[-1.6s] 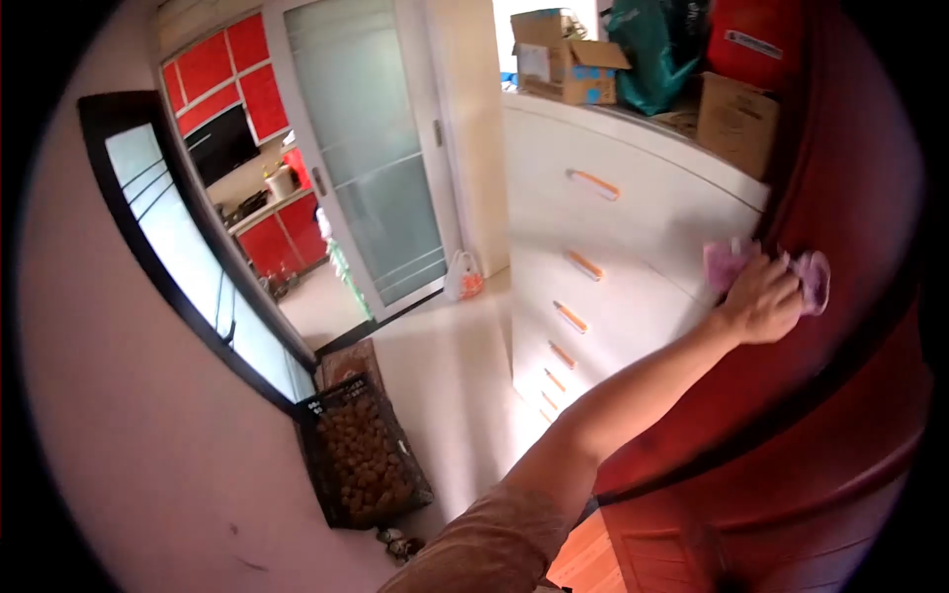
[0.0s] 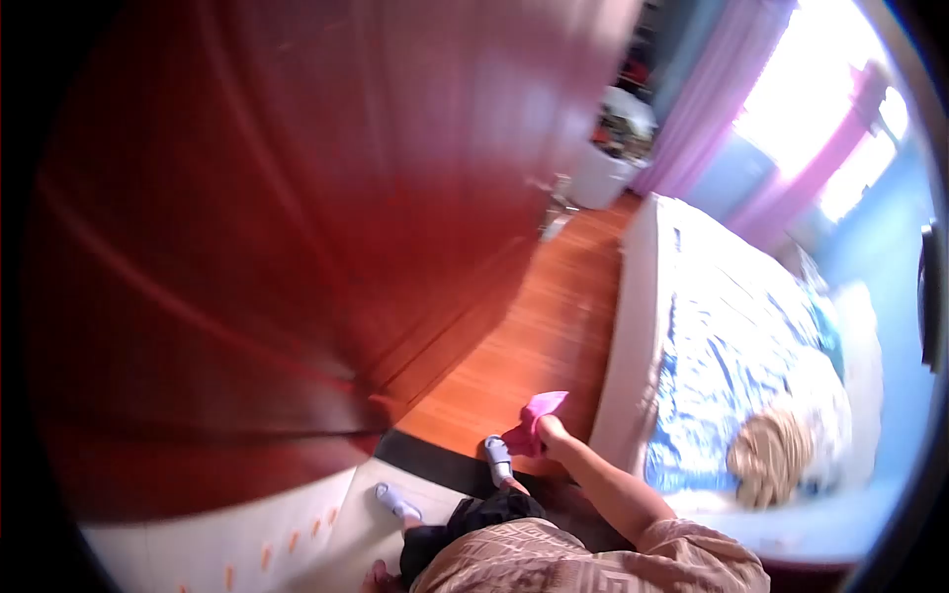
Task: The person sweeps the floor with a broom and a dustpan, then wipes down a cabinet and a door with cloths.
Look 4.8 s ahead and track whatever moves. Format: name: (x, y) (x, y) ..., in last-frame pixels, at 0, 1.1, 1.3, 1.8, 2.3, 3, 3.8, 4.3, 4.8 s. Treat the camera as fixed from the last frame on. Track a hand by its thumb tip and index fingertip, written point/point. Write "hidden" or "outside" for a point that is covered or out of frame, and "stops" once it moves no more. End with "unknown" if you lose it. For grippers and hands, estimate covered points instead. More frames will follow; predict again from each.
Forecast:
light purple cloth: hidden (571, 494) (627, 504) outside outside hidden outside hidden hidden
bright pink cloth: (534, 421) (626, 550) (637, 569) hidden hidden hidden hidden hidden hidden
left hand: (380, 565)/(388, 573) (569, 476)/(572, 485) (638, 484)/(635, 490) unknown
right hand: (527, 420)/(522, 422) (604, 555)/(607, 545) (626, 580)/(634, 560) unknown

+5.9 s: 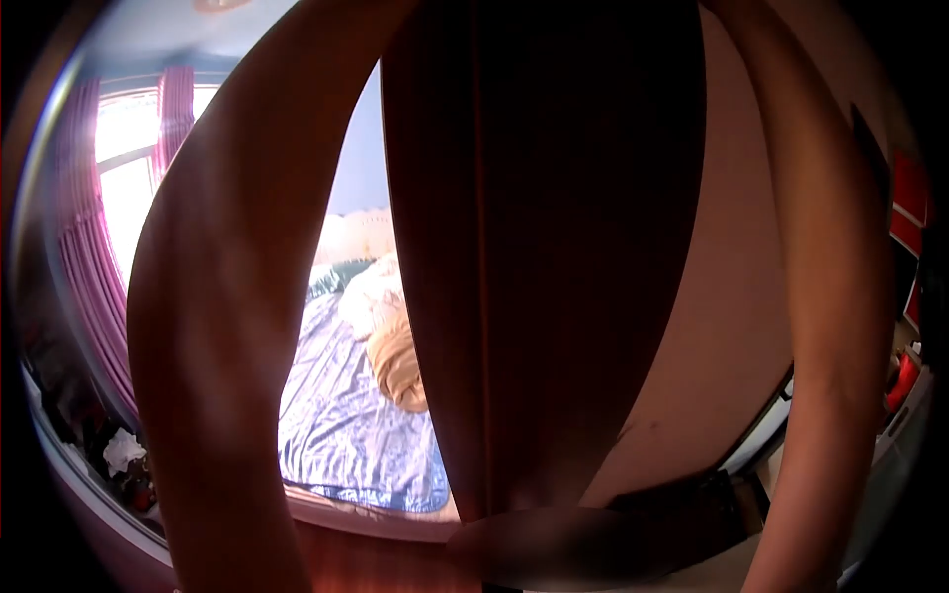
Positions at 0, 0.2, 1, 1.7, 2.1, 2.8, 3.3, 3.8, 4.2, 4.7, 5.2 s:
light purple cloth: hidden hidden (497, 476) (468, 469) (474, 429) (511, 432) (537, 433) (548, 209) outside (510, 230) (489, 426)
bright pink cloth: hidden hidden (592, 476) (564, 477) (587, 483) (513, 566) (590, 446) (647, 276) (660, 10) outside (603, 436)

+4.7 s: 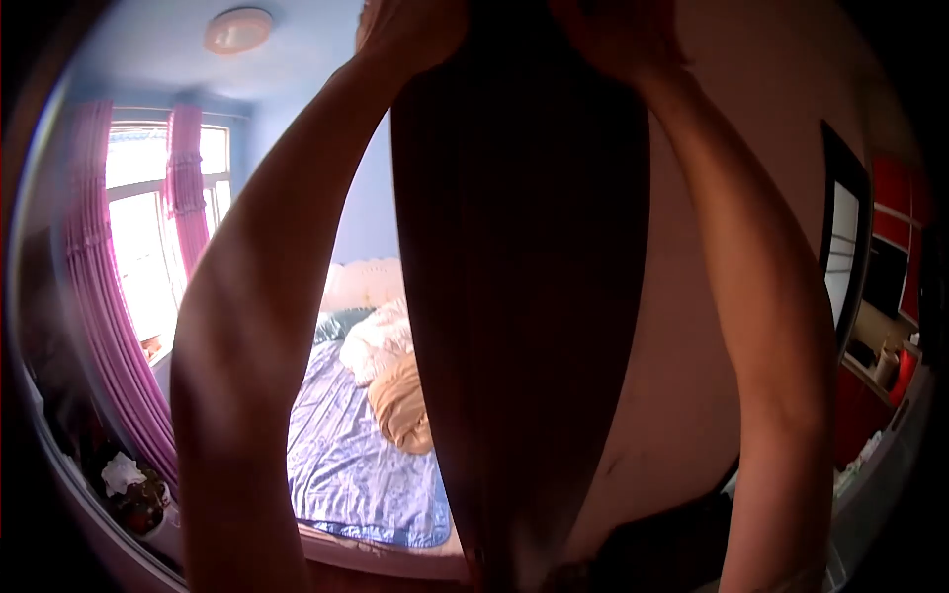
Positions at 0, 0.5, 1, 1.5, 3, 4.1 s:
light purple cloth: (490, 283) (482, 443) hidden hidden (808, 578) (849, 511)
bright pink cloth: (623, 33) (587, 455) (576, 567) outside (823, 575) (859, 509)
left hand: outside (490, 453)/(475, 401) unknown
right hand: outside (558, 468)/(582, 431) unknown

